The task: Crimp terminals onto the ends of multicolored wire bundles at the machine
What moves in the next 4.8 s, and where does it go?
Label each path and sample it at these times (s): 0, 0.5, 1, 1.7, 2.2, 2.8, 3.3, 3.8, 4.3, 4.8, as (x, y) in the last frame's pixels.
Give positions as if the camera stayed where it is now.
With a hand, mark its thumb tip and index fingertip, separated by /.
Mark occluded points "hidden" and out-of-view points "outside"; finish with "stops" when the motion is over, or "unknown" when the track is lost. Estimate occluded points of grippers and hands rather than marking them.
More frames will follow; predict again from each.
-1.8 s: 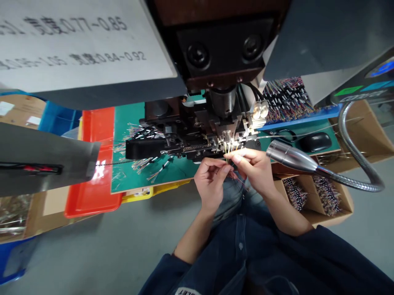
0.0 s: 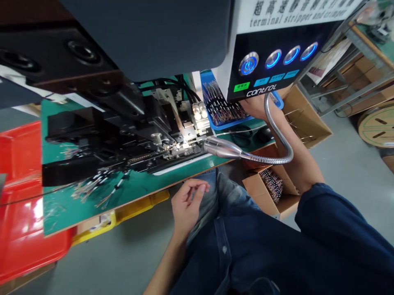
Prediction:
multicolored wire bundle with black sleeve: (117, 186) (115, 188) (134, 192) (186, 192) (188, 193) (189, 192) (188, 194) (186, 194) (186, 189) (186, 189)
left hand: (204, 185)/(206, 185) (129, 184)/(120, 179) (137, 208)/(136, 212) (176, 186)/(185, 182) (179, 184)/(180, 186) (198, 190)/(191, 191) (195, 187)/(191, 190) (190, 188)/(188, 190) stops

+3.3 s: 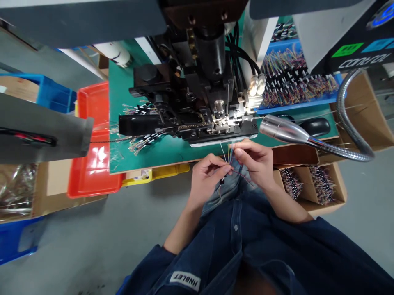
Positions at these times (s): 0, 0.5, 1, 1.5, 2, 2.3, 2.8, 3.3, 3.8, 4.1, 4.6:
multicolored wire bundle with black sleeve: (226, 170) (224, 170) (224, 166) (224, 165) (226, 164) (225, 165) (219, 164) (221, 162) (223, 171) (222, 161) (216, 154)
left hand: (231, 166)/(225, 168) (226, 165)/(223, 167) (224, 163)/(222, 166) (224, 163)/(222, 166) (228, 165)/(225, 166) (227, 165)/(224, 167) (221, 161)/(218, 164) (222, 160)/(219, 165) (225, 170)/(221, 172) (226, 164)/(222, 165) (220, 154)/(215, 157)
right hand: (234, 151)/(231, 149) (227, 164)/(226, 164) (226, 165)/(225, 166) (227, 165)/(227, 166) (229, 161)/(226, 158) (227, 166)/(226, 166) (225, 159)/(222, 159) (220, 162)/(215, 158) (224, 150)/(221, 155) (223, 154)/(218, 153) (218, 147)/(212, 146)

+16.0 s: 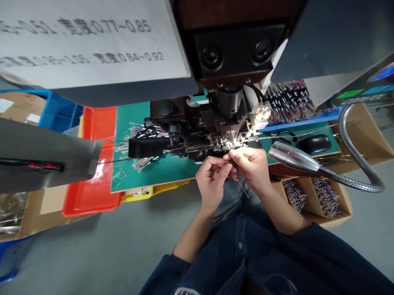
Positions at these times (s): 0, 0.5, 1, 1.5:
multicolored wire bundle with black sleeve: (233, 167) (233, 168) (233, 177) (242, 188)
left hand: (229, 164)/(226, 166) (228, 162)/(225, 166) (229, 172)/(224, 175) (235, 183)/(230, 184)
right hand: (227, 150)/(223, 160) (226, 149)/(222, 157) (231, 158)/(223, 165) (240, 176)/(239, 191)

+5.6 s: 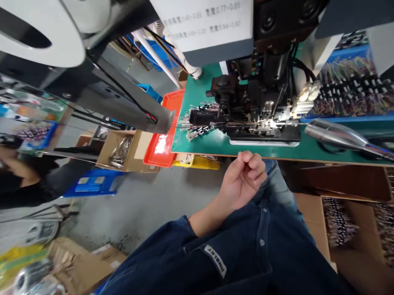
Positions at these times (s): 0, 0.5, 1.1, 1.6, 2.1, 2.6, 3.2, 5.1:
left hand: (245, 149)/(247, 167) (238, 158)/(239, 165) (246, 164)/(246, 170) (246, 168)/(245, 173) (249, 179)/(243, 172) (241, 178)/(248, 173) (239, 171)/(243, 169) (249, 172)/(269, 197)

